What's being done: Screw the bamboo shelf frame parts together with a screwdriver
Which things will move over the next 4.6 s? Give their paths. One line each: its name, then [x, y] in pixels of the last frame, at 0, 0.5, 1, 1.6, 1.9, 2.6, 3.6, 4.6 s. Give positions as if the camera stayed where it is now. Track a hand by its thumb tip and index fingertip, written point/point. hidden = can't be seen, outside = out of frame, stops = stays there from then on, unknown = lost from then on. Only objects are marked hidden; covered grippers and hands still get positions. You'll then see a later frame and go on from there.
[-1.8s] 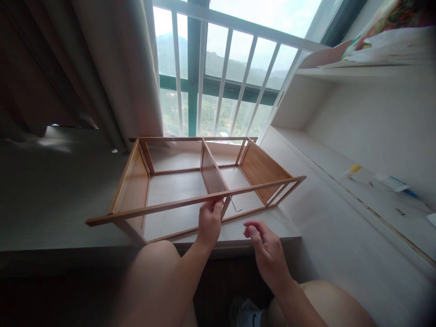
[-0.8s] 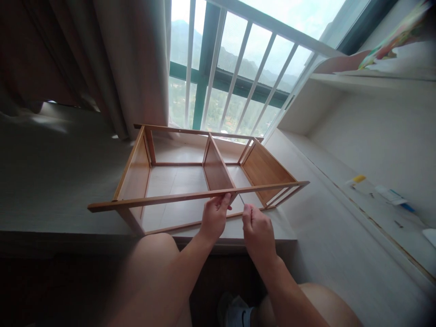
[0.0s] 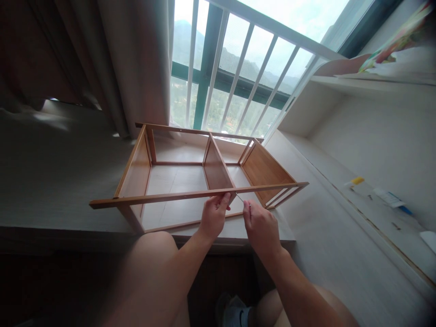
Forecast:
left hand: [231, 194]/[235, 197] [230, 195]/[234, 194] [230, 195]/[233, 195] [228, 194]/[228, 195] [230, 193]/[228, 189] [231, 193]/[230, 190] [231, 193]/[231, 193] unknown
right hand: [246, 204]/[245, 214] [240, 205]/[243, 215] [240, 198]/[239, 216] [240, 203]/[246, 218] [239, 205]/[238, 220] [241, 202]/[243, 212] [240, 200]/[244, 210] [237, 204]/[244, 217]

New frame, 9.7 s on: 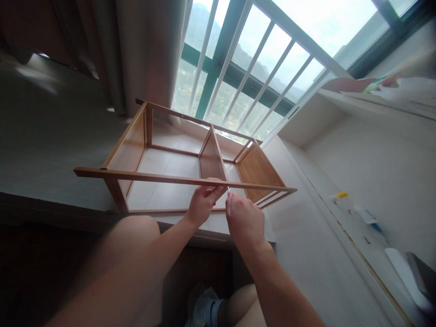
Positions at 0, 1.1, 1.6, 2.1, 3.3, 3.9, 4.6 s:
right hand: [231, 195]/[231, 206] [234, 194]/[233, 204] [234, 195]/[235, 203] [233, 199]/[234, 206] [229, 194]/[236, 209] [227, 200]/[226, 219] [231, 198]/[229, 210]

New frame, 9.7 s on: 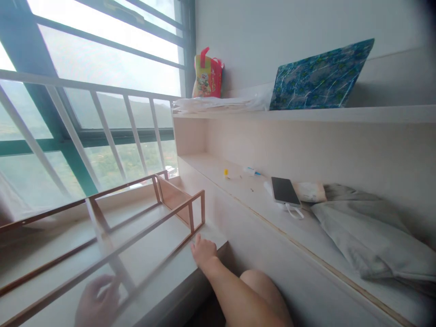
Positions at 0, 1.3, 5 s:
left hand: [125, 276]/[115, 281] outside unknown

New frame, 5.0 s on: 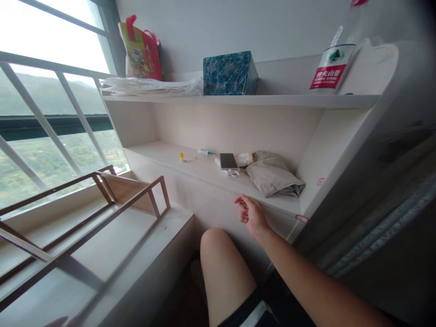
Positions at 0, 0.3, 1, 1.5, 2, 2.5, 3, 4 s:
small dark screw: hidden hidden hidden hidden [94, 306] [95, 307] [104, 303] hidden
right hand: [242, 196]/[237, 203] [192, 260]/[188, 256] [108, 298]/[113, 280] [88, 300]/[95, 284] [100, 296]/[102, 292] [100, 306]/[101, 308] [108, 302]/[113, 301] [109, 296]/[107, 293]

